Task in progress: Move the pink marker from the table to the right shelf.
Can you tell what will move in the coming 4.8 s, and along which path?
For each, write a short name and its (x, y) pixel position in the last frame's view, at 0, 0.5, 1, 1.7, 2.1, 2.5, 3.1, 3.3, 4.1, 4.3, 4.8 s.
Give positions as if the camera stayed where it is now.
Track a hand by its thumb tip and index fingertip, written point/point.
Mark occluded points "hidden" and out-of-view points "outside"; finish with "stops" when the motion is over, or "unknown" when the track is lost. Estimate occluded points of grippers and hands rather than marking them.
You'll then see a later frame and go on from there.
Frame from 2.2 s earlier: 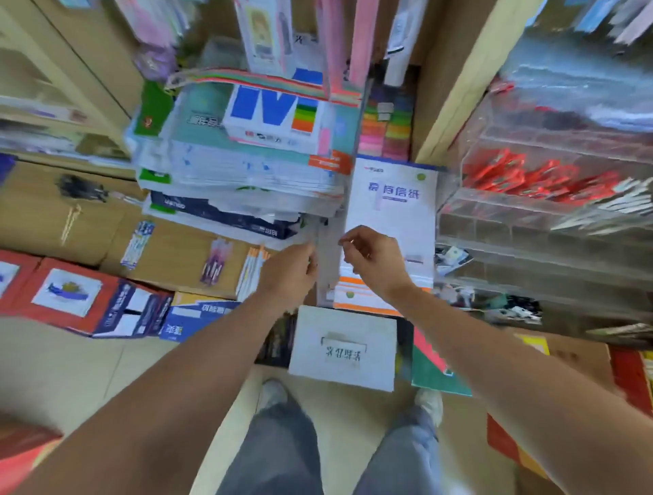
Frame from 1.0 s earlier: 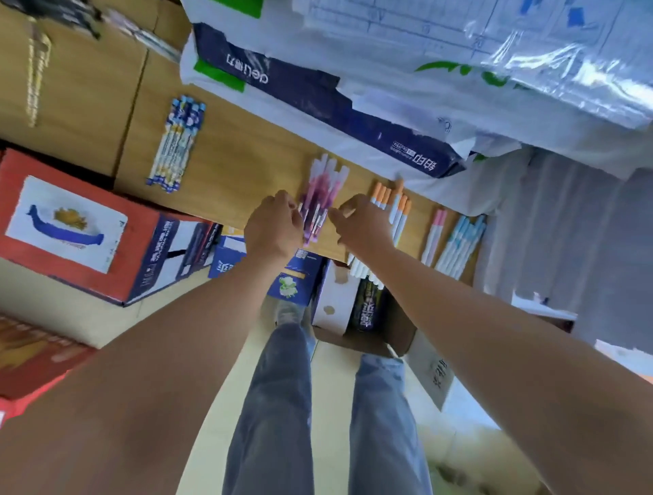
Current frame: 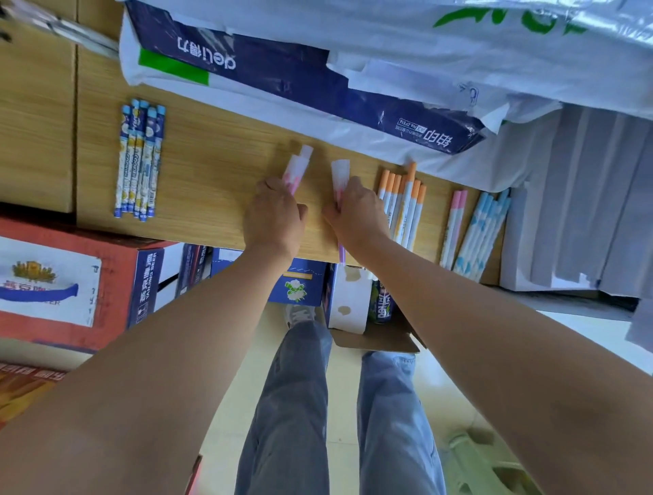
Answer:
pink markers with frosted caps: (292, 180) (383, 178) outside hidden hidden hidden outside outside outside hidden hidden
pink markers with frosted caps: (341, 204) (432, 239) outside outside outside outside outside outside outside outside outside
left hand: (293, 197)/(272, 184) (378, 204)/(367, 202) outside outside outside unknown
right hand: (334, 201)/(344, 195) (420, 226)/(425, 233) outside outside outside unknown

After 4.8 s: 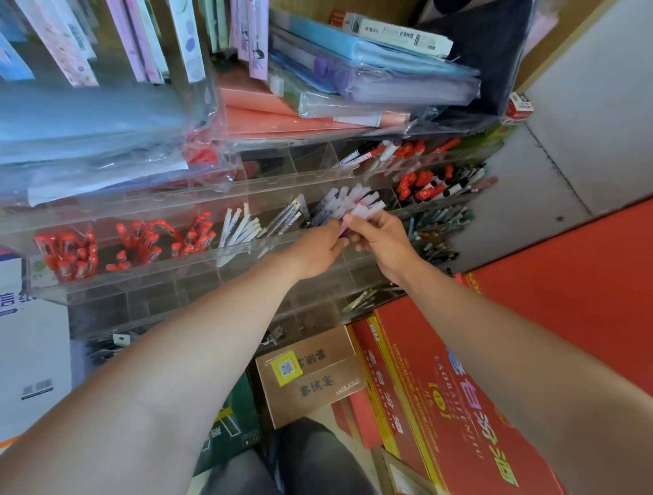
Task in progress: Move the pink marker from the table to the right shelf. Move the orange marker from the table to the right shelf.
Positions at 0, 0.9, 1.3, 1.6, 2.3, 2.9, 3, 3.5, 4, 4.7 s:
pink markers with frosted caps: (357, 217) (384, 198) (367, 204) (359, 207) stops
left hand: (348, 239)/(346, 234) (308, 257)/(323, 218) (307, 254)/(323, 215) (307, 254)/(323, 215) (305, 259)/(320, 222) (87, 394)/(108, 371) outside/(12, 437) outside outside outside
right hand: (345, 220)/(348, 224) (373, 192)/(381, 201) (354, 205)/(361, 200) (363, 207)/(361, 200) (354, 220)/(355, 199) (147, 347)/(154, 347) (53, 413)/(66, 413) outside outside outside

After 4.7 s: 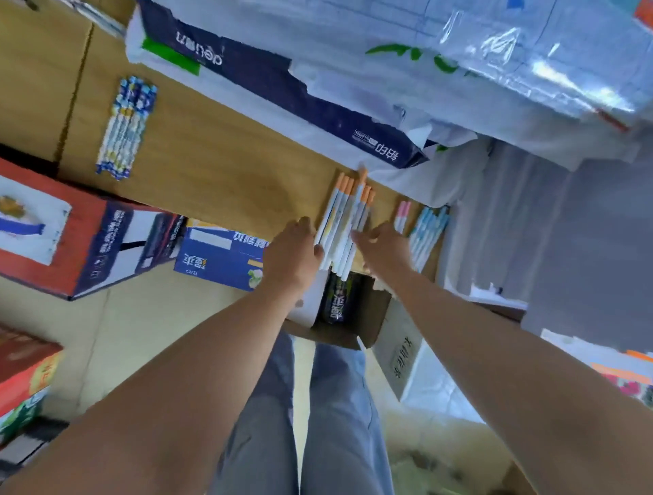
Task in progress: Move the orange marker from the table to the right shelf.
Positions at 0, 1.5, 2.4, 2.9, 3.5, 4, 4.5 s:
orange-capped white markers: (334, 217) (317, 205) outside outside outside outside outside
orange-capped white markers: (354, 226) (370, 217) outside outside outside outside outside
left hand: (317, 238)/(308, 230) (310, 216)/(300, 204) outside outside outside outside outside
right hand: (351, 227)/(369, 236) (366, 226)/(376, 219) outside outside outside outside outside

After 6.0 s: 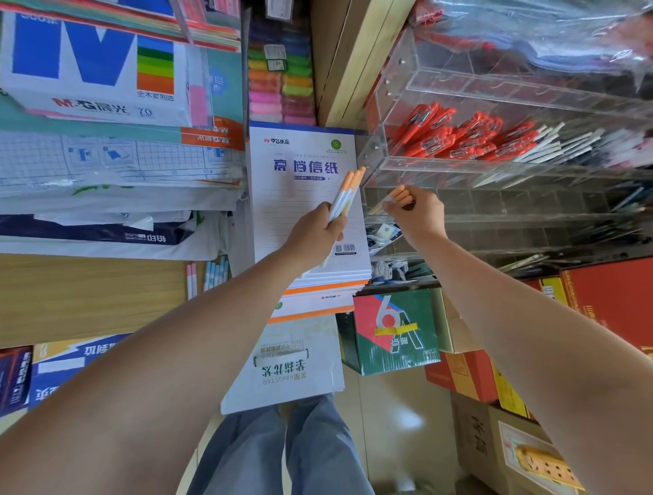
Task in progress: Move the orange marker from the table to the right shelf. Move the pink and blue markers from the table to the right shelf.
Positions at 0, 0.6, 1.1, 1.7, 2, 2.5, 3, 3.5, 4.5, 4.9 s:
orange-capped white markers: (339, 207) (370, 237) (386, 244) (442, 175) (413, 195) (394, 201) stops
orange-capped white markers: (393, 200) (375, 191) stops
pink-capped white markers: (192, 281) (192, 281) (192, 281) (192, 281) (192, 281) (192, 281) (192, 281) (192, 281) (177, 281) (168, 282)
light blue capped markers: (221, 272) (221, 272) (221, 272) (221, 272) (221, 272) (221, 272) (221, 272) (221, 272) (213, 287) (209, 288)
light blue capped markers: (211, 276) (211, 276) (211, 276) (211, 276) (211, 276) (211, 276) (211, 276) (211, 276) (205, 290) (204, 290)
left hand: (345, 214)/(341, 215) (386, 231)/(382, 248) (396, 232)/(395, 245) (363, 227)/(365, 190) (361, 227)/(370, 187) (362, 230)/(370, 179) (325, 208)/(330, 197) (131, 276)/(135, 274) (177, 305)/(179, 294) (155, 293)/(156, 284)
right hand: (388, 203)/(394, 208) (376, 207)/(371, 213) (396, 208)/(391, 223) (450, 156)/(446, 171) (402, 193)/(403, 191) (389, 209)/(389, 205) (375, 180)/(372, 177) (149, 257)/(142, 257) (199, 297)/(229, 276) (207, 294)/(218, 287)

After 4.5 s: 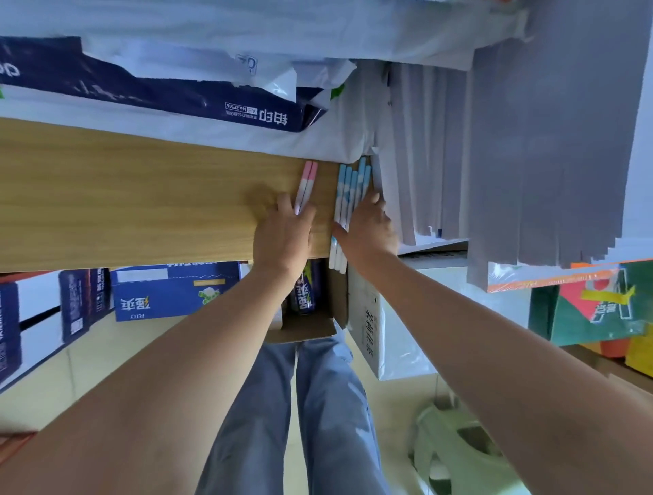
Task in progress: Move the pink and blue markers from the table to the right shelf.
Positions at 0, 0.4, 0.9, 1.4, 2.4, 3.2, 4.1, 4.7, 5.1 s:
pink-capped white markers: (304, 194) (291, 194) (287, 193) (285, 202) hidden outside outside outside outside
light blue capped markers: (355, 208) (343, 207) (340, 212) (340, 220) outside outside outside outside outside
light blue capped markers: (342, 211) (335, 209) (331, 209) (331, 218) outside outside outside outside outside
left hand: (302, 229)/(302, 213) (271, 209)/(268, 194) (280, 213)/(275, 210) (283, 222)/(280, 224) unknown
right hand: (333, 221)/(374, 191) (337, 215)/(351, 205) (336, 215)/(350, 206) (328, 229)/(340, 219) unknown

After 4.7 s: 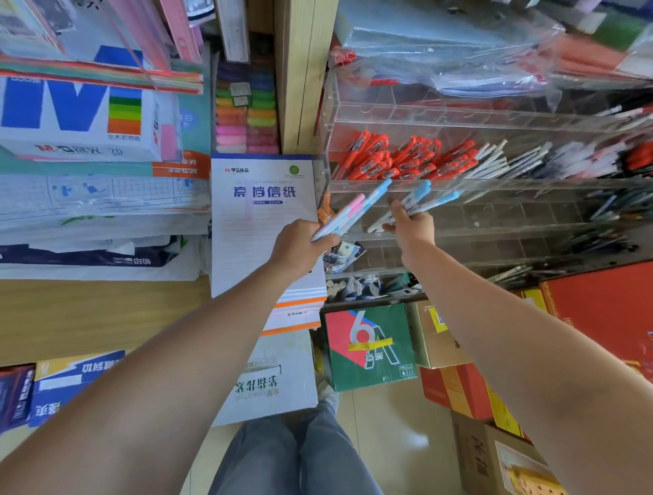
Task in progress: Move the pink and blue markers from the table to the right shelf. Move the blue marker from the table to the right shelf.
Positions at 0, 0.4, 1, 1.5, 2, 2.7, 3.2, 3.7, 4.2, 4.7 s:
pink-capped white markers: (336, 220) (338, 222) (375, 236) (357, 222) (379, 227) (511, 208) (452, 220) (462, 224) (359, 268) hidden
light blue capped markers: (411, 206) (401, 218) (398, 223) (395, 228) (395, 228) (395, 228) (395, 228) (395, 228) (395, 228) hidden
light blue capped markers: (357, 210) (358, 211) (393, 228) (407, 212) (396, 221) (396, 221) (396, 221) (396, 221) (396, 221) hidden
left hand: (337, 234)/(327, 243) (339, 234)/(331, 245) (366, 248)/(365, 257) (352, 232)/(348, 239) (371, 240)/(367, 247) (403, 257)/(397, 224) (388, 260)/(384, 224) (381, 248)/(382, 237) (133, 304)/(146, 301) outside
right hand: (395, 201)/(385, 211) (394, 215)/(395, 220) (398, 218)/(393, 224) (408, 210)/(408, 214) (387, 216)/(383, 224) (515, 194)/(508, 202) (442, 215)/(439, 214) (461, 213)/(458, 201) (194, 268)/(185, 266) outside

